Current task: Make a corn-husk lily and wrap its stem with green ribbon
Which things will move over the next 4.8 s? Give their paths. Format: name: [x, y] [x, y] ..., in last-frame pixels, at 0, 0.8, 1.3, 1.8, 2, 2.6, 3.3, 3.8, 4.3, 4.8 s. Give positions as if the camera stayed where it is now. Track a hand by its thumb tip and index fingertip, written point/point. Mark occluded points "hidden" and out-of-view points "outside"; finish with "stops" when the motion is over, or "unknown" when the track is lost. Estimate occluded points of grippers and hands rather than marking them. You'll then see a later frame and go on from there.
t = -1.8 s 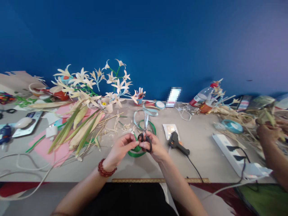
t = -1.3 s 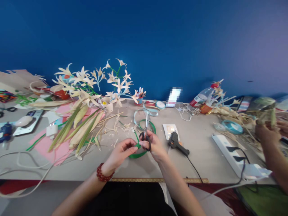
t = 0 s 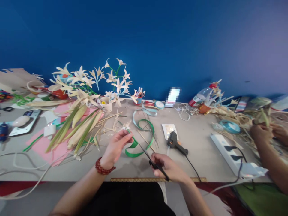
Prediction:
black-handled scissors: [152, 161] [149, 159] [148, 157] [148, 158] [148, 159] [148, 159] [148, 159] [148, 158] stops
corn-husk lily: [126, 128] [130, 130] [131, 131] [130, 131] [130, 132] [130, 132] [130, 132] [128, 134] stops
green ribbon: [142, 152] [142, 155] [142, 156] [141, 156] [141, 156] [141, 156] [142, 156] [142, 157] [141, 159] [141, 159]
left hand: [132, 135]/[130, 137] [137, 138]/[135, 139] [137, 139]/[135, 140] [135, 139]/[135, 139] [134, 137]/[135, 139] [134, 138]/[134, 140] [133, 138]/[133, 139] [136, 148]/[135, 144] [138, 150]/[137, 142] [138, 152]/[138, 143]
right hand: [154, 173]/[157, 166] [150, 168]/[152, 163] [150, 168]/[153, 164] [149, 169]/[154, 163] [150, 169]/[155, 164] [149, 171]/[154, 164] [149, 170]/[155, 164] [148, 169]/[155, 164] [147, 169]/[152, 164] [147, 168]/[151, 163]

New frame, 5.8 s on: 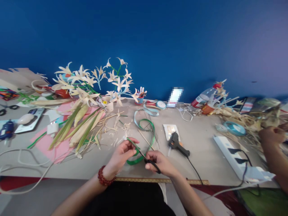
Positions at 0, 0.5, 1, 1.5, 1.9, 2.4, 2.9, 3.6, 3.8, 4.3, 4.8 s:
black-handled scissors: [144, 157] [144, 157] [146, 159] [149, 164] [160, 157] [157, 147] [171, 140] [146, 137] [145, 138] [153, 120] [138, 113]
corn-husk lily: [125, 137] [125, 139] [128, 137] [123, 140] [128, 139] [131, 138] [131, 135] [137, 139] [137, 140] [146, 123] [132, 107]
green ribbon: [140, 159] [140, 160] [140, 160] [142, 158] [142, 150] [143, 152] [143, 150] [141, 157] [142, 157] [145, 153] [144, 153]
left hand: [137, 150]/[138, 143] [137, 152]/[139, 144] [137, 151]/[138, 145] [134, 144]/[135, 144] [126, 142]/[133, 137] [130, 140]/[132, 140] [130, 138]/[131, 141] [140, 144]/[142, 146] [139, 143]/[140, 146] [134, 144]/[135, 145] [132, 141]/[133, 143]
right hand: [145, 167]/[152, 163] [143, 166]/[151, 162] [146, 167]/[150, 163] [153, 177]/[155, 169] [157, 164]/[163, 162] [152, 147]/[159, 149] [164, 142]/[173, 146] [139, 141]/[144, 130] [138, 143]/[143, 130] [146, 125]/[151, 117] [135, 115]/[135, 108]

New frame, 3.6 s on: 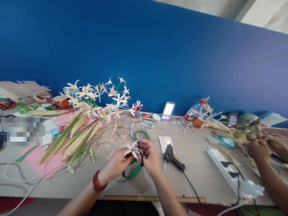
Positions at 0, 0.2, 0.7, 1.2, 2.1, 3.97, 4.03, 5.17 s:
black-handled scissors: [141, 149] [140, 149] [149, 132] [134, 125] [132, 119] [135, 120] [139, 121] [184, 149]
corn-husk lily: [132, 150] [133, 150] [141, 134] [129, 119] [128, 113] [117, 113] stops
green ribbon: [137, 170] [137, 171] [140, 166] [139, 167] [140, 166] [140, 165] [140, 165] [144, 158]
left hand: [136, 156]/[137, 158] [135, 155]/[136, 159] [130, 156]/[131, 158] [128, 154]/[129, 156] [128, 154]/[129, 156] [127, 153]/[128, 154] [127, 152]/[127, 153] [132, 149]/[132, 149]
right hand: [134, 153]/[139, 142] [133, 155]/[139, 142] [142, 137]/[146, 129] [132, 127]/[132, 120] [131, 121]/[127, 115] [135, 122]/[135, 117] [137, 123]/[137, 118] [184, 152]/[187, 152]

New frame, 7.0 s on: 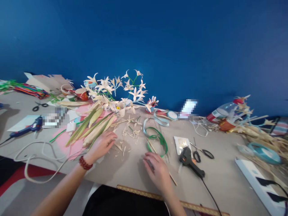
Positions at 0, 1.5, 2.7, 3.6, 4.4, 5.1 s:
pile of small husk scraps: [120, 146] [120, 151] [124, 159] hidden hidden hidden
narrow husk strip: hidden hidden hidden [87, 150] [137, 148] [99, 187]
left hand: [115, 140]/[118, 140] [122, 153]/[124, 141] [121, 166]/[130, 157] [103, 148]/[108, 147] [135, 145]/[137, 145] [92, 198]/[90, 199]
right hand: [147, 161]/[145, 160] [146, 163]/[144, 163] [147, 164]/[143, 163] [145, 166]/[143, 166] [139, 157]/[132, 165] [135, 164]/[135, 170]

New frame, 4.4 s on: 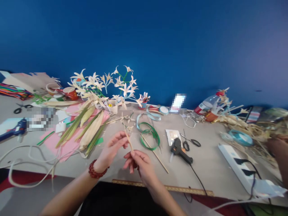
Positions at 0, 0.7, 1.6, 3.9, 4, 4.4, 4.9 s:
narrow husk strip: [129, 142] [93, 184] hidden hidden hidden hidden hidden
bundle of pale corn husks: [92, 131] [92, 131] [94, 122] hidden hidden [113, 150] [126, 147]
left hand: [127, 139]/[129, 139] [87, 195]/[84, 196] [106, 135]/[107, 135] unknown
right hand: [131, 151]/[125, 158] [128, 157]/[128, 164] [129, 159]/[130, 164] [129, 160]/[130, 165] [127, 160]/[128, 165] [123, 156]/[124, 158] [132, 154]/[134, 158]

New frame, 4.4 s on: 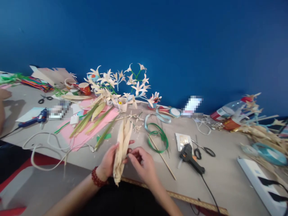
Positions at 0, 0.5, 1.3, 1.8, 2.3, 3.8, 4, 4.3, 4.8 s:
bundle of pale corn husks: [122, 148] [135, 147] [133, 138] [134, 143] [129, 141] hidden [101, 116] stops
single pale corn husk: hidden hidden hidden hidden [139, 141] [176, 154] [183, 159] [139, 167] [136, 157]
left hand: [121, 142]/[131, 142] [135, 148]/[137, 145] [133, 148]/[132, 139] [138, 153]/[138, 144] [133, 145]/[134, 141] unknown
right hand: [131, 155]/[131, 157] [140, 154]/[141, 159] [137, 157]/[138, 156] [140, 154]/[143, 153] [143, 151]/[145, 153] [178, 150]/[172, 155] [170, 155]/[166, 152] [139, 163]/[135, 158] [205, 151]/[208, 150]

